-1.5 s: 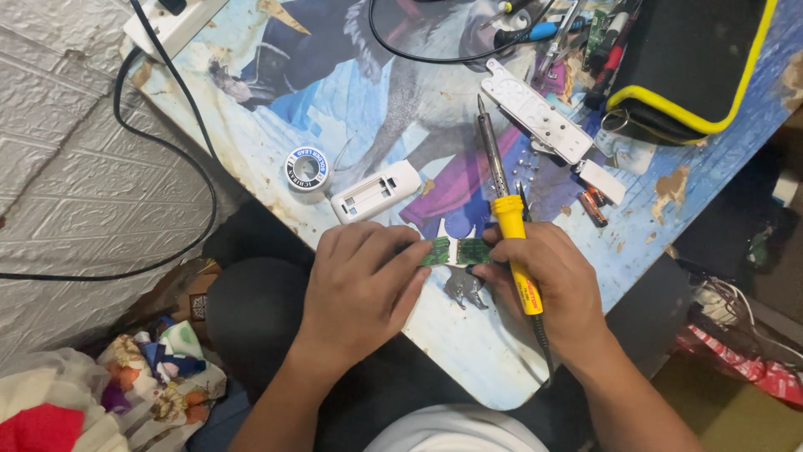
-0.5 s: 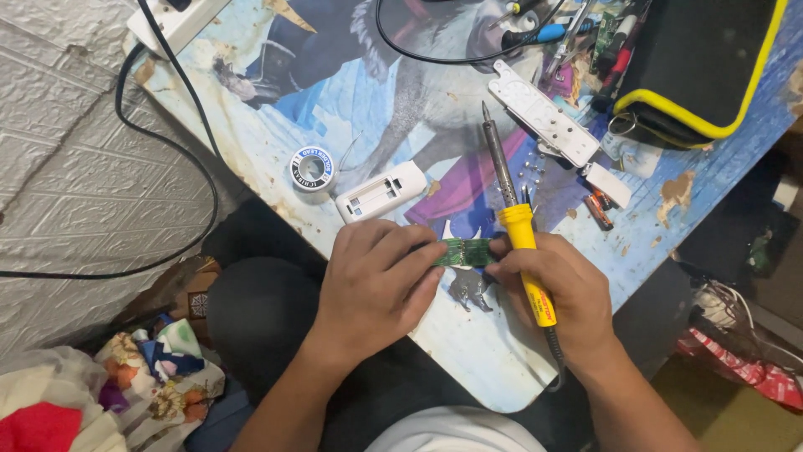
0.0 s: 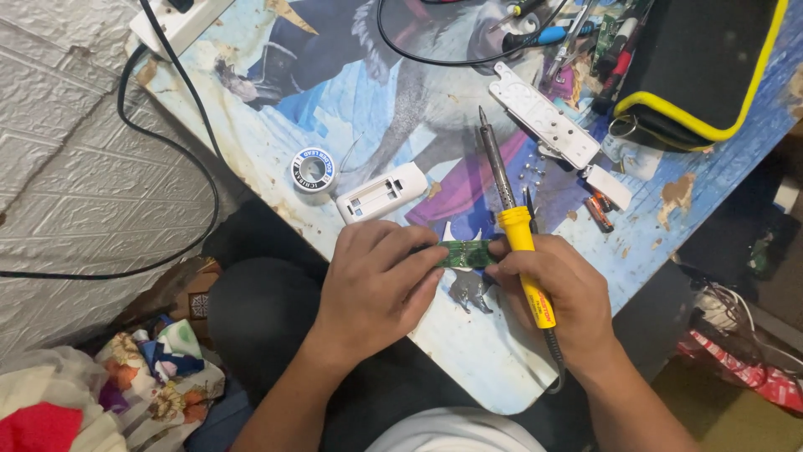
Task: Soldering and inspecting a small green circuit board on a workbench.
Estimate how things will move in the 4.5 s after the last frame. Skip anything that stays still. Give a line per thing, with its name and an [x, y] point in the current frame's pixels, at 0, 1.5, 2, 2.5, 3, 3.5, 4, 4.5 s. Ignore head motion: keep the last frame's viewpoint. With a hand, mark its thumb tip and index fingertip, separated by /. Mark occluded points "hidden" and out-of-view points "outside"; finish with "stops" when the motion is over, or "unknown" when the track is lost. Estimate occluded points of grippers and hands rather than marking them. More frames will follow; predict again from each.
yellow-handled soldering iron: [514, 222] [576, 308] [561, 336] [555, 340] [553, 344] [550, 348] stops
right hand: [497, 277]/[498, 270] [608, 387]/[609, 321] [577, 393]/[594, 356] [575, 394]/[583, 360] [578, 394]/[578, 362] [579, 387]/[570, 366] [572, 393]/[567, 365] [569, 390]/[565, 364]

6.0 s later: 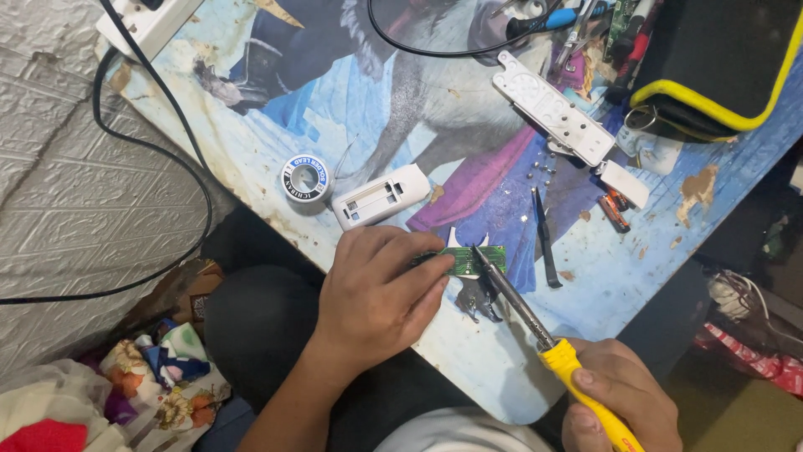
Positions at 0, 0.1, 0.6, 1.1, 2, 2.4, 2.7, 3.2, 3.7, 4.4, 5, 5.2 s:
yellow-handled soldering iron: [557, 354] [556, 354] [574, 331] [551, 235] [546, 230] [545, 231] [543, 231] [542, 229] [540, 228] [561, 371] [550, 373] [549, 374]
left hand: [446, 273]/[450, 262] [446, 272]/[450, 263] [446, 274]/[449, 262] [448, 276]/[451, 262] [441, 276]/[456, 269] [442, 278]/[454, 272] [442, 278]/[456, 273] [441, 279]/[456, 272] [443, 279]/[459, 274] stops
right hand: [589, 396]/[577, 373] [588, 398]/[578, 373] [599, 387]/[601, 356] [504, 289]/[522, 287] [499, 286]/[516, 279] [500, 284]/[517, 278] [500, 284]/[514, 277] [498, 285]/[512, 276] [498, 285]/[511, 275] [584, 423]/[583, 392] [576, 407]/[559, 387] [575, 406]/[561, 386]

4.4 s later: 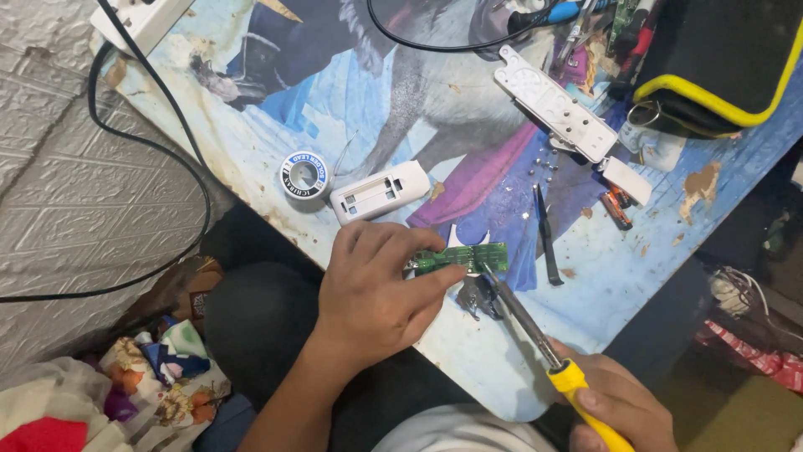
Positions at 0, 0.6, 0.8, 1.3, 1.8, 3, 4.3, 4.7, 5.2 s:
yellow-handled soldering iron: [562, 369] [551, 371] [551, 372] [550, 371] [559, 369] [556, 368] [582, 359] [593, 347] [609, 279]
left hand: [444, 274]/[463, 272] [444, 274]/[462, 274] [445, 273]/[463, 273] [445, 273]/[463, 274] [445, 273]/[461, 273] [443, 272]/[462, 273] [444, 271]/[459, 274] [448, 272]/[458, 256] [452, 275]/[456, 253]
right hand: [585, 421]/[585, 390] [578, 405]/[561, 384] [576, 404]/[563, 383] [577, 406]/[562, 385] [580, 420]/[582, 377] [580, 375]/[549, 347] [618, 412]/[607, 374] [621, 410]/[616, 377] [588, 372]/[598, 336]

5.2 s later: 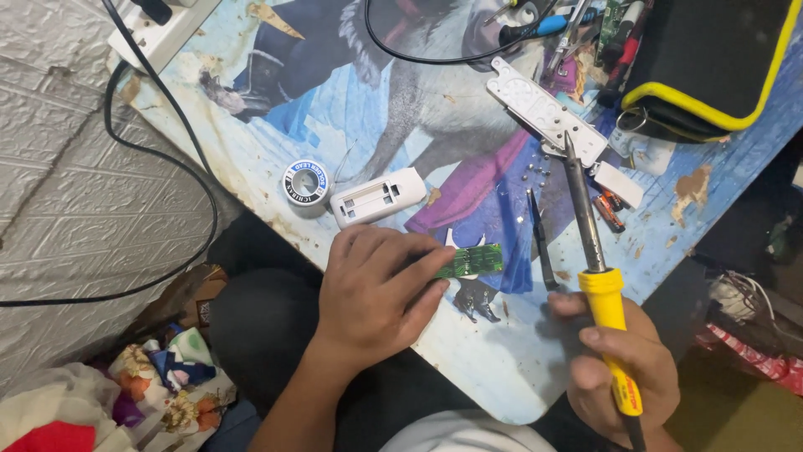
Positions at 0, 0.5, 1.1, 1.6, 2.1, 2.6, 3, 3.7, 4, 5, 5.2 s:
yellow-handled soldering iron: [600, 279] [549, 231] [522, 226] [522, 225] [522, 224] [528, 227] [586, 246] [605, 239] [588, 236] [599, 274] [609, 321]
solder wire spool with blue and white label: [305, 183] [305, 183] [305, 183] [305, 183] [305, 183] [305, 183] [305, 183] [339, 235] [356, 261] hidden hidden
left hand: [447, 278]/[451, 256] [450, 279]/[450, 266] [449, 274]/[452, 271] [449, 276]/[454, 273] [447, 275]/[455, 274] [463, 294]/[462, 262] [414, 256]/[420, 244] [263, 165]/[281, 163] [387, 257]/[376, 231] [427, 289]/[426, 284] [427, 269]/[427, 269]
right hand: [581, 370]/[590, 336] [501, 288]/[523, 279] [503, 280]/[502, 274] [502, 283]/[502, 272] [497, 288]/[502, 275] [495, 290]/[511, 274] [585, 312]/[593, 274] [603, 310]/[615, 271] [572, 311]/[586, 275] [573, 344]/[598, 321] [628, 378]/[640, 324]

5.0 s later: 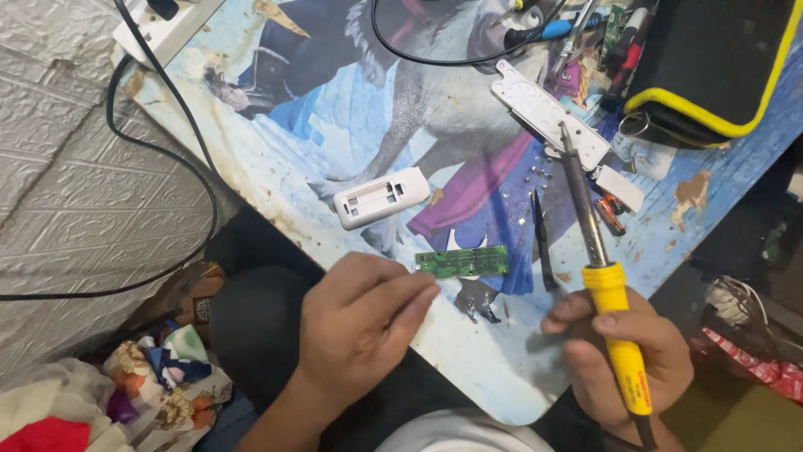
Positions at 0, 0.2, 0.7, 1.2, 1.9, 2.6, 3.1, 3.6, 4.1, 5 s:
yellow-handled soldering iron: [604, 276] [612, 323] [615, 318] [595, 337] [586, 335] [593, 331] [586, 333] stops
left hand: [433, 287]/[432, 282] [432, 267]/[432, 267] [450, 262]/[444, 268] [456, 264]/[451, 268] stops
right hand: [576, 345]/[602, 323] [630, 380]/[643, 326] [664, 354]/[635, 324] [640, 369]/[612, 344] [629, 368]/[601, 337] [644, 364]/[613, 334] [633, 361]/[604, 333] stops

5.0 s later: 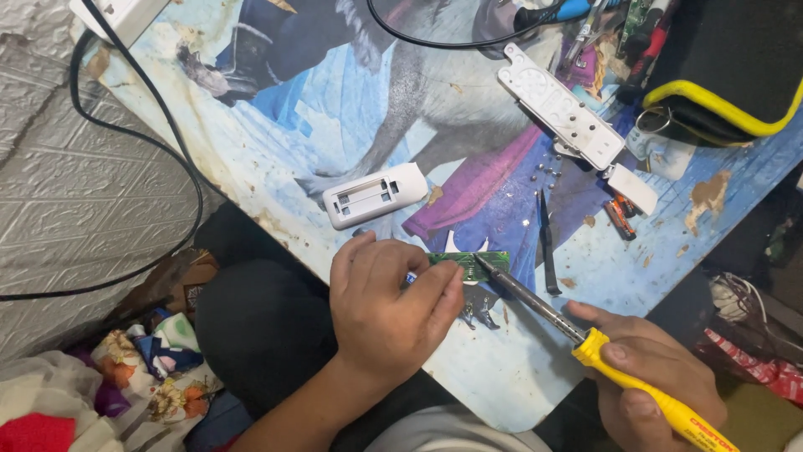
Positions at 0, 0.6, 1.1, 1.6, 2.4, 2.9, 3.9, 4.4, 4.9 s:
yellow-handled soldering iron: [591, 348] [587, 345] [620, 335] [779, 376] [633, 336] [609, 338] [603, 338] stops
right hand: [642, 383]/[609, 350] [640, 383]/[610, 348] [643, 370]/[653, 334] [743, 347]/[675, 274] [662, 353]/[655, 332] [643, 363]/[632, 336] [637, 364]/[630, 335] [634, 360]/[629, 331] [625, 366]/[623, 339]

